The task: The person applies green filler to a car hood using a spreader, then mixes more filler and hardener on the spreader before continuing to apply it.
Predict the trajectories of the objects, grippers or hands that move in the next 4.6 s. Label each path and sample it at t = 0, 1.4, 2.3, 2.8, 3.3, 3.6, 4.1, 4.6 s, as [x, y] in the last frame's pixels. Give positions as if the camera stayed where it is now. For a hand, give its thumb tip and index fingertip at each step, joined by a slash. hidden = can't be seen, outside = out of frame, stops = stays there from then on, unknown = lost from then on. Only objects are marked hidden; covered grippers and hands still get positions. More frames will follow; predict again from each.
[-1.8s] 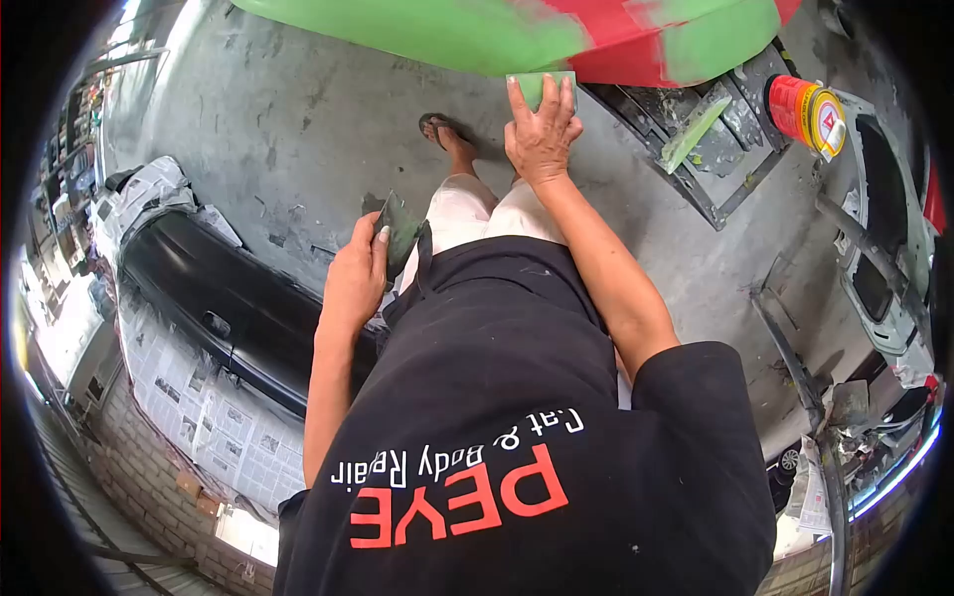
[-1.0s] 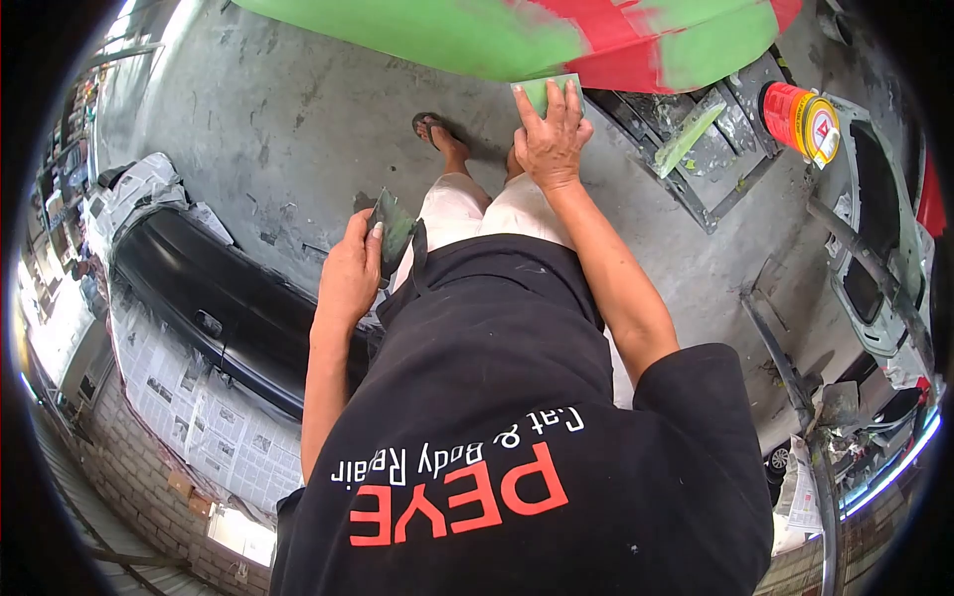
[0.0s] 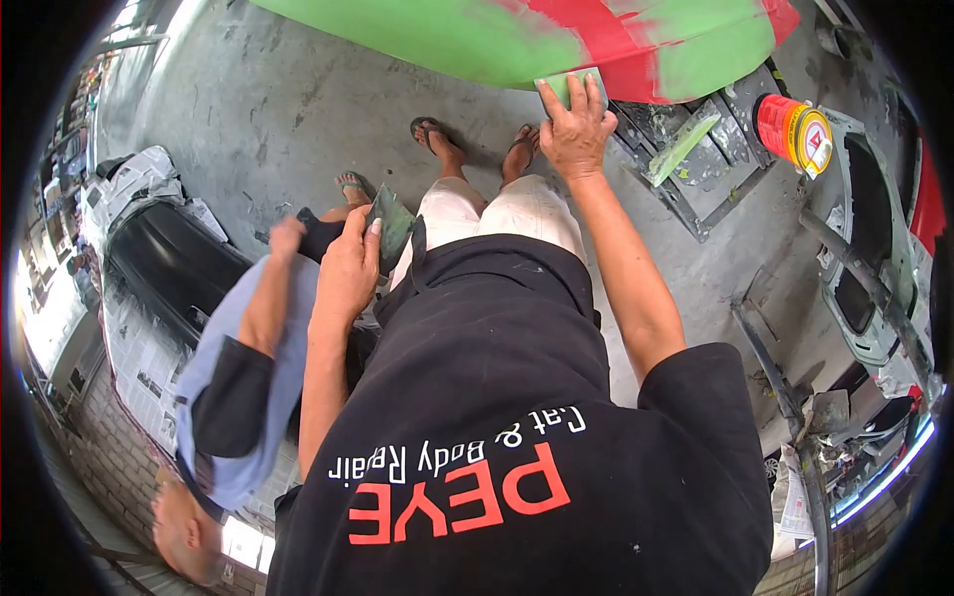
metal spreader coated in green filler: [572, 92] [548, 66] [544, 67] [572, 73] [588, 77] [580, 48] [591, 86] [595, 62]
dark metal spreader with silver grip edge: [388, 225] [381, 222] [373, 218] [366, 218] [373, 212] [378, 207] [382, 201] [386, 199]
left hand: [375, 226]/[372, 211] [368, 224]/[365, 211] [359, 218]/[357, 204] [348, 219]/[349, 207] [355, 216]/[354, 204] [362, 209]/[358, 196] [363, 203]/[360, 190] [367, 202]/[363, 190]
right hand: [551, 121]/[542, 83] [529, 94]/[514, 59] [530, 91]/[513, 64] [558, 97]/[541, 66] [581, 103]/[558, 75] [570, 72]/[549, 47] [583, 101]/[565, 80] [591, 80]/[567, 58]

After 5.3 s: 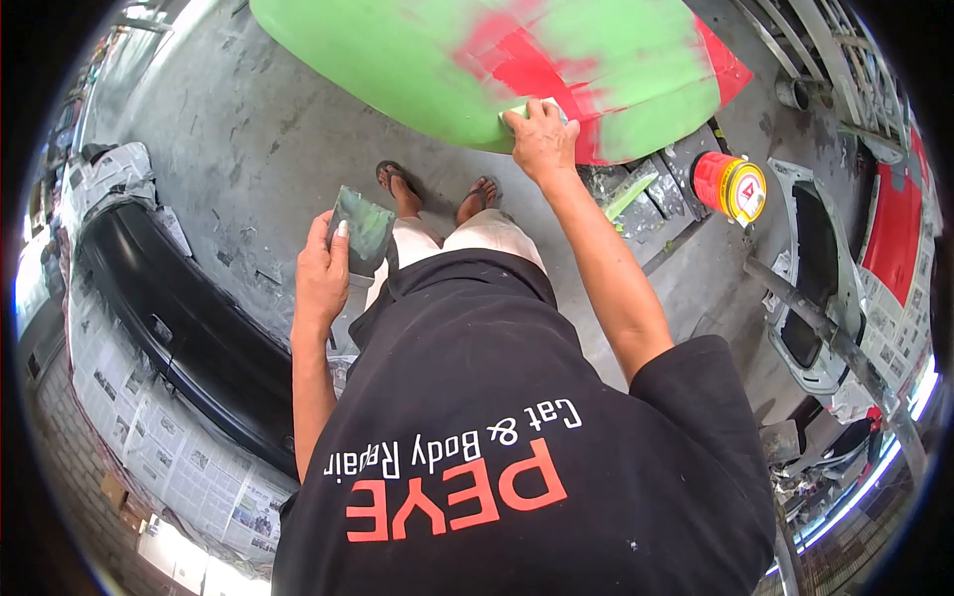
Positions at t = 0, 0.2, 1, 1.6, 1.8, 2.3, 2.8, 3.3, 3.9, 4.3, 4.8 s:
metal spreader coated in green filler: [534, 118] [540, 139] [373, 190] [221, 181] [174, 189] [110, 139] [128, 69] hidden hidden hidden hidden
dark metal spreader with silver grip edge: [362, 231] [368, 224] [362, 234] [180, 192] [149, 201] [130, 175] [96, 120] hidden hidden hidden hidden
left hand: [343, 225]/[343, 213] [346, 215]/[346, 203] [327, 220]/[334, 195] [165, 215]/[164, 191] [150, 217]/[140, 195] [115, 180]/[123, 162] [85, 126]/[93, 111] unknown
right hand: [527, 132]/[512, 116] [532, 163]/[519, 146] [422, 219]/[367, 189] [228, 168]/[226, 134] [173, 191]/[172, 159] [124, 148]/[107, 130] [138, 63]/[126, 68] unknown

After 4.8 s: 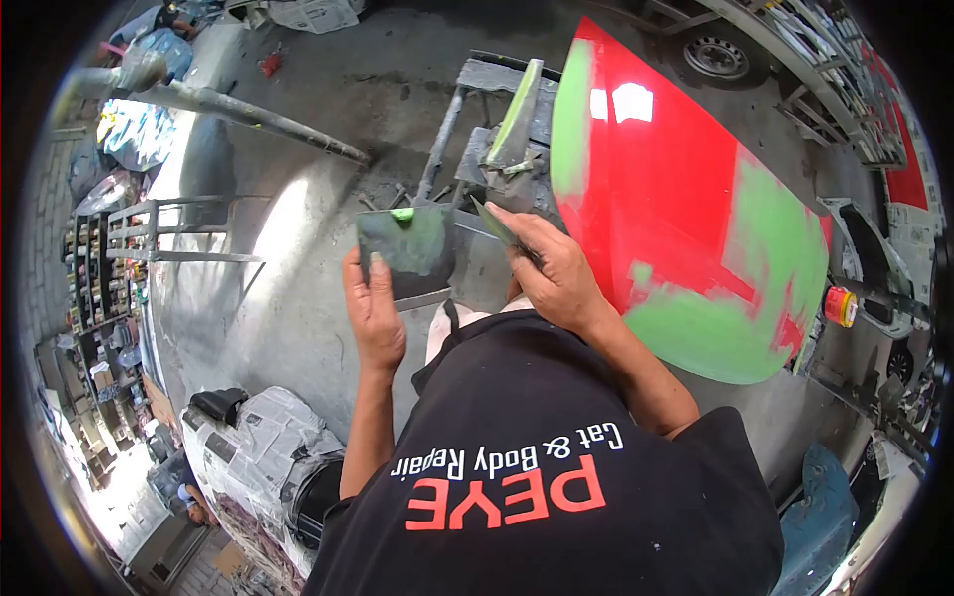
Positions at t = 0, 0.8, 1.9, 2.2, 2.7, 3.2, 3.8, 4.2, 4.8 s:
metal spreader coated in green filler: [499, 228] [285, 265] [325, 327] [414, 311] [514, 318] [609, 306] [642, 354] [642, 405] [604, 378]
dark metal spreader with silver grip edge: [407, 255] [231, 278] [333, 266] [405, 276] [461, 296] [556, 272] [605, 296] [628, 380] [599, 345]
left hand: [377, 262]/[377, 238] [227, 294]/[221, 277] [306, 289]/[369, 239] [392, 296]/[429, 265] [478, 266]/[497, 245] [549, 280]/[576, 249] [605, 320]/[630, 284] [613, 416]/[667, 355] [587, 385]/[642, 326]
right hand: [515, 261]/[495, 212] [291, 270]/[283, 248] [333, 328]/[329, 292] [418, 317]/[414, 289] [508, 343]/[515, 299] [587, 319]/[612, 291] [618, 354]/[659, 345] [617, 397]/[659, 396] [578, 389]/[619, 377]

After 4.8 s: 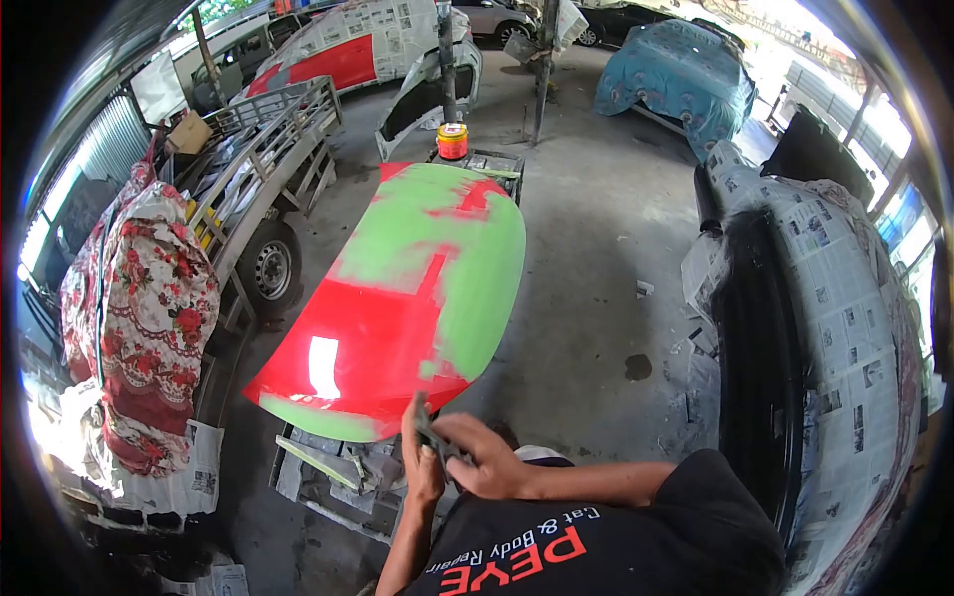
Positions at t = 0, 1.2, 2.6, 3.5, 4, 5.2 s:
metal spreader coated in green filler: [437, 434] [451, 430] [429, 457] [408, 467] [410, 458] [411, 477]
dark metal spreader with silver grip edge: [423, 435] [438, 455] [414, 457] [394, 486] [395, 456] [412, 493]
left hand: [438, 448]/[421, 396] [450, 471]/[430, 420] [433, 473]/[414, 417] [370, 466]/[406, 437] [404, 472]/[395, 428] [372, 495]/[395, 444]
right hand: [449, 451]/[434, 423] [454, 461]/[437, 431] [443, 478]/[424, 449] [430, 504]/[399, 470] [428, 485]/[402, 456] [433, 504]/[399, 470]

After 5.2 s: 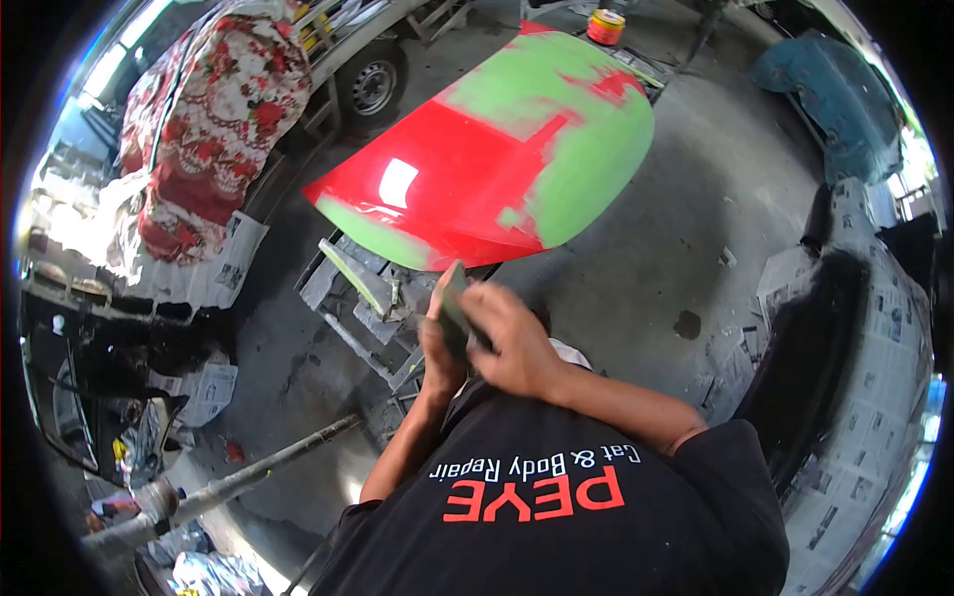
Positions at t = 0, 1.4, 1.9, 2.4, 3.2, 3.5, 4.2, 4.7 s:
metal spreader coated in green filler: [462, 310] [735, 233] [770, 206] [778, 173] [758, 116] [751, 102] [773, 90] [770, 92]
dark metal spreader with silver grip edge: [450, 331] [755, 186] [774, 194] [783, 163] [742, 115] [731, 110] [762, 90] [759, 88]
left hand: [408, 316]/[455, 272] [750, 148]/[756, 164] [774, 170]/[778, 193] [783, 148]/[781, 164] [743, 102]/[741, 112] [732, 94]/[729, 102] [767, 86]/[756, 86] [764, 85]/[750, 78]
right hand: [471, 350]/[453, 297] [743, 230]/[730, 217] [757, 238]/[785, 203] [770, 188]/[792, 169] [753, 122]/[760, 114] [751, 111]/[754, 101] [773, 96]/[771, 84] [773, 99]/[765, 85]

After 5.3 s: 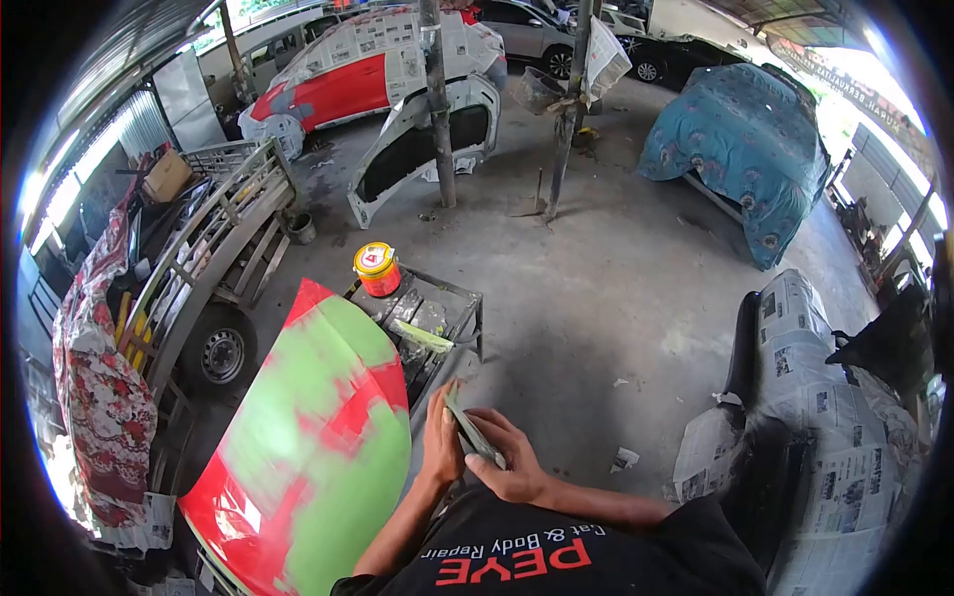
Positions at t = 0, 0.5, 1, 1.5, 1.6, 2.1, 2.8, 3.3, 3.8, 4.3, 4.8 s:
metal spreader coated in green filler: [474, 432] [447, 407] [427, 426] [452, 360] [453, 362] [488, 312] [479, 355] [450, 343] [425, 444] [410, 451] [398, 436]
dark metal spreader with silver grip edge: [458, 426] [432, 430] [405, 423] [439, 368] [433, 350] [474, 332] [450, 349] [439, 349] [388, 450] [368, 590] [407, 583]
left hand: [456, 417]/[456, 385] [422, 439]/[427, 402] [395, 415]/[402, 403] [422, 368]/[437, 344] [419, 355]/[436, 336] [489, 338]/[456, 309] [427, 344]/[438, 332] [438, 361]/[437, 351] [380, 461]/[369, 433] outside/[343, 578] outside/[386, 577]
right hand: [480, 448]/[465, 416] [443, 443]/[434, 408] [427, 453]/[417, 415] [457, 389]/[445, 353] [464, 386]/[442, 346] [507, 333]/[482, 314] [500, 369]/[464, 341] [473, 358]/[438, 340] [419, 450]/[394, 425] [422, 458]/[407, 450] [410, 434]/[391, 439]

